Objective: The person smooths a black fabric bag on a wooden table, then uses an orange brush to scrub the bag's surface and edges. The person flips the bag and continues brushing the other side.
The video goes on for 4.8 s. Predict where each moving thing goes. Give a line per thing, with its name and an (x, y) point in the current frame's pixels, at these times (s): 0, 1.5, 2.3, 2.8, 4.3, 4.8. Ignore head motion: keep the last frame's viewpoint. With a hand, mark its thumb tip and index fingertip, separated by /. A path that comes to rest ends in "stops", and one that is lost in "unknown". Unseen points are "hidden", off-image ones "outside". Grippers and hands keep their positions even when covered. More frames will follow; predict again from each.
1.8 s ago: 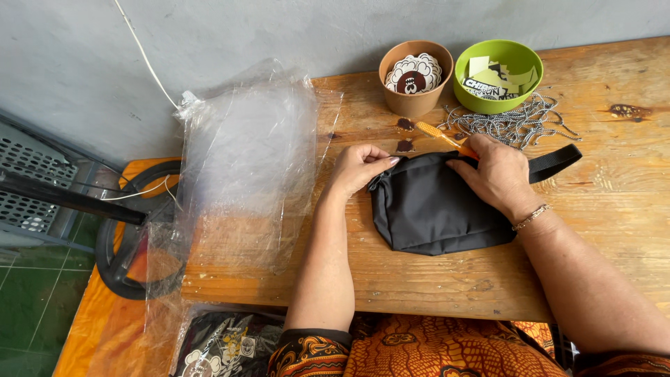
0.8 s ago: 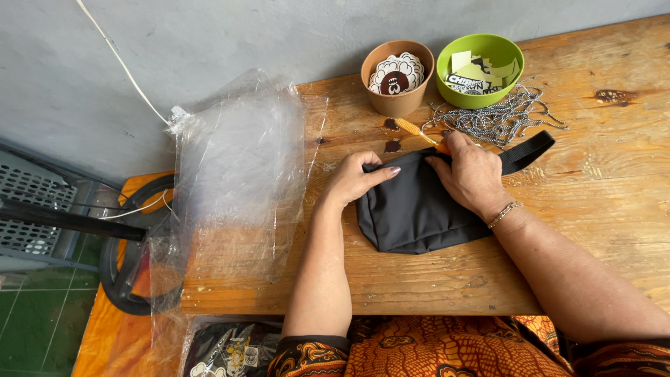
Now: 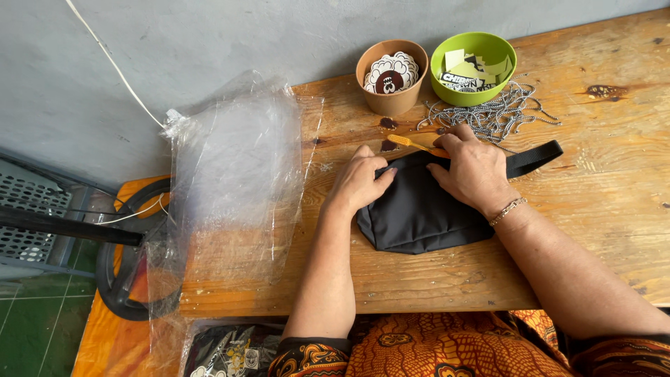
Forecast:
black fabric bag with strap: (425, 202) (439, 201) (426, 186) (424, 187) (422, 182) (420, 183)
orange toothbrush: (438, 152) (413, 159) (459, 128) (424, 162) (465, 153) (423, 166)
left hand: (394, 175)/(388, 173) (397, 166)/(382, 156) (417, 183)/(397, 140) (427, 195)/(375, 131) stops
right hand: (434, 168)/(438, 148) (411, 168)/(418, 159) (468, 132)/(464, 124) (420, 162)/(423, 160) (476, 155)/(474, 151) (425, 167)/(425, 161)

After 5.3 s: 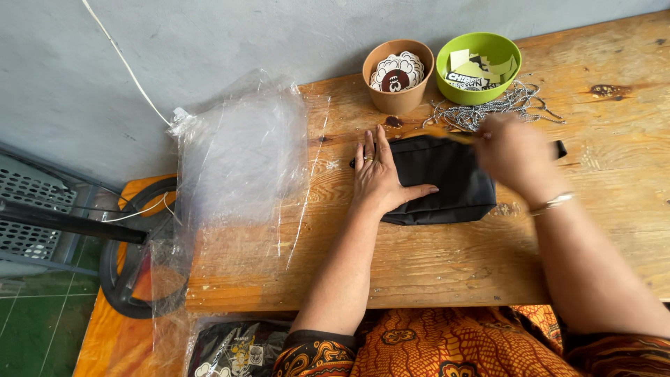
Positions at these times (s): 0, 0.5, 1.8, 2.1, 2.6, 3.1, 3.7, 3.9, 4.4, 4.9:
orange toothbrush: (473, 137) (514, 141) (428, 158) (428, 177) (438, 173) (528, 158) (531, 137) (454, 160) (474, 141) (517, 146)
left hand: (437, 191)/(377, 127) (437, 192)/(382, 126) (379, 137)/(382, 126) (379, 136)/(385, 126) (384, 139)/(390, 128) (401, 146)/(392, 131) (410, 172)/(407, 139) (422, 178)/(398, 135) (432, 183)/(392, 131) (440, 190)/(399, 134)
right hand: (481, 139)/(484, 138) (531, 141)/(531, 143) (428, 161)/(429, 155) (427, 174)/(431, 171) (445, 171)/(441, 170) (540, 156)/(541, 160) (543, 139)/(546, 140) (457, 162)/(454, 156) (490, 144)/(483, 139) (533, 145)/(530, 149)

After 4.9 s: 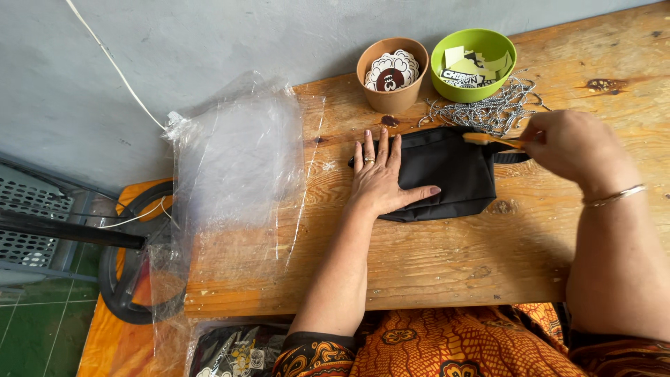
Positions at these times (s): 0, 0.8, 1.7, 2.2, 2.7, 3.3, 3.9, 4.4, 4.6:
orange toothbrush: (515, 143) (465, 152) (488, 131) (479, 136) (433, 171) (490, 181) (544, 161) (446, 193) (513, 177)
left hand: (438, 190)/(396, 134) (435, 201)/(401, 137) (435, 202)/(404, 140) (437, 190)/(400, 137) (402, 152)/(392, 134) (411, 172)/(411, 144) stops
right hand: (531, 143)/(528, 146) (473, 153)/(469, 149) (502, 136)/(497, 131) (487, 141)/(488, 132) (435, 171)/(434, 169) (506, 179)/(500, 178) (553, 161)/(550, 161) (449, 192)/(446, 189) (533, 174)/(527, 172)

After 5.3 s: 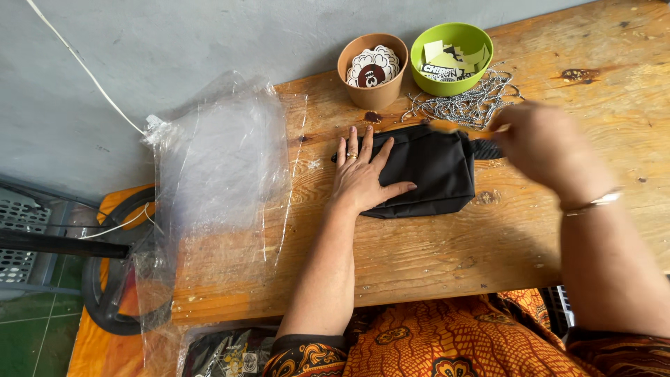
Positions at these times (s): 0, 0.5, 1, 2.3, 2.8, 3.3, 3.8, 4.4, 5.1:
orange toothbrush: (479, 133) (515, 134) (495, 137) (509, 131) (499, 131) (480, 139) (459, 143) (472, 131) (449, 143)
left hand: (413, 185)/(391, 138) (416, 191)/(389, 138) (416, 192)/(390, 137) (416, 192)/(385, 132) (416, 192)/(383, 133) (418, 193)/(384, 135) (390, 159)/(376, 134) (390, 162)/(364, 122) (391, 160)/(374, 130)
right hand: (497, 133)/(492, 129) (530, 132)/(522, 135) (508, 135)/(502, 135) (522, 132)/(518, 131) (510, 132)/(506, 132) (495, 140)/(491, 135) (471, 145)/(469, 141) (489, 136)/(477, 131) (465, 151)/(456, 143)

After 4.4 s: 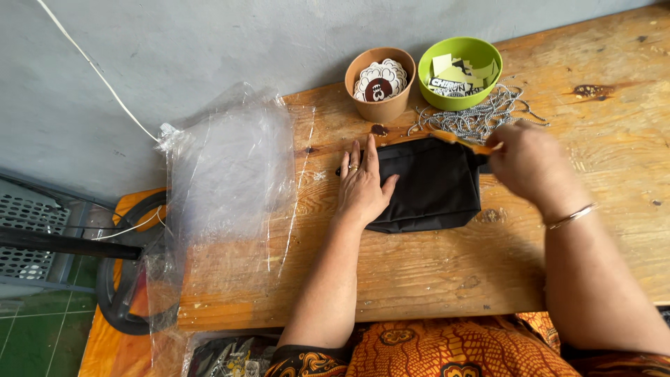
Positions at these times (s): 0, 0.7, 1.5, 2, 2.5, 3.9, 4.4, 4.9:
orange toothbrush: (479, 149) (456, 159) (481, 159) (424, 167) (437, 165) (397, 162) (413, 153) (409, 163)
left hand: (396, 177)/(370, 136) (397, 174)/(381, 144) (397, 177)/(388, 150) (399, 181)/(364, 134) (390, 179)/(394, 149) (410, 190)/(369, 165) (413, 186)/(355, 145) (373, 157)/(356, 140)
right hand: (497, 154)/(484, 148) (471, 168)/(463, 160) (500, 160)/(493, 155) (438, 173)/(430, 171) (450, 171)/(448, 169) (406, 162)/(402, 162) (420, 152)/(412, 154) (416, 165)/(415, 163)

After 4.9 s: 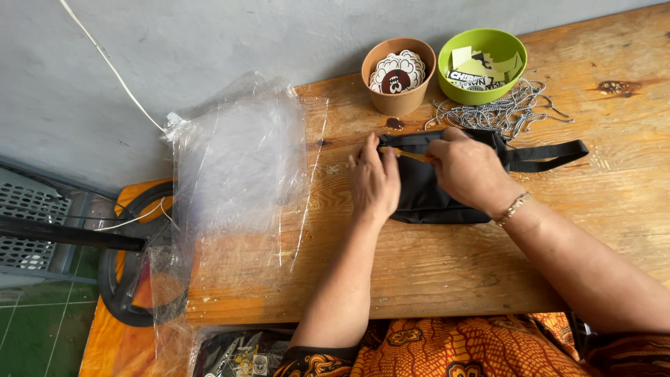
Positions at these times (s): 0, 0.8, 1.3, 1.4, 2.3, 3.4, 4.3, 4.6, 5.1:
black fabric bag with strap: (440, 177) (434, 170) (434, 170) (435, 171) (434, 172) (420, 186) (418, 187) stops
orange toothbrush: (426, 158) (416, 169) (421, 172) (432, 191) (456, 176) (479, 164) (497, 133) (494, 134) (496, 139)
left hand: (390, 151)/(372, 133) (364, 142)/(344, 127) (387, 144)/(377, 119) (394, 146)/(392, 131) (408, 160)/(399, 132) (425, 180)/(409, 146) (425, 180)/(407, 147) (426, 182)/(416, 156) (470, 161)/(450, 140)
right hand: (434, 161)/(432, 159) (424, 174)/(424, 176) (424, 174)/(422, 174) (429, 191)/(430, 189) (481, 184)/(459, 172) (498, 176)/(478, 162) (507, 137)/(497, 130) (503, 139)/(495, 131) (497, 145)/(498, 132)

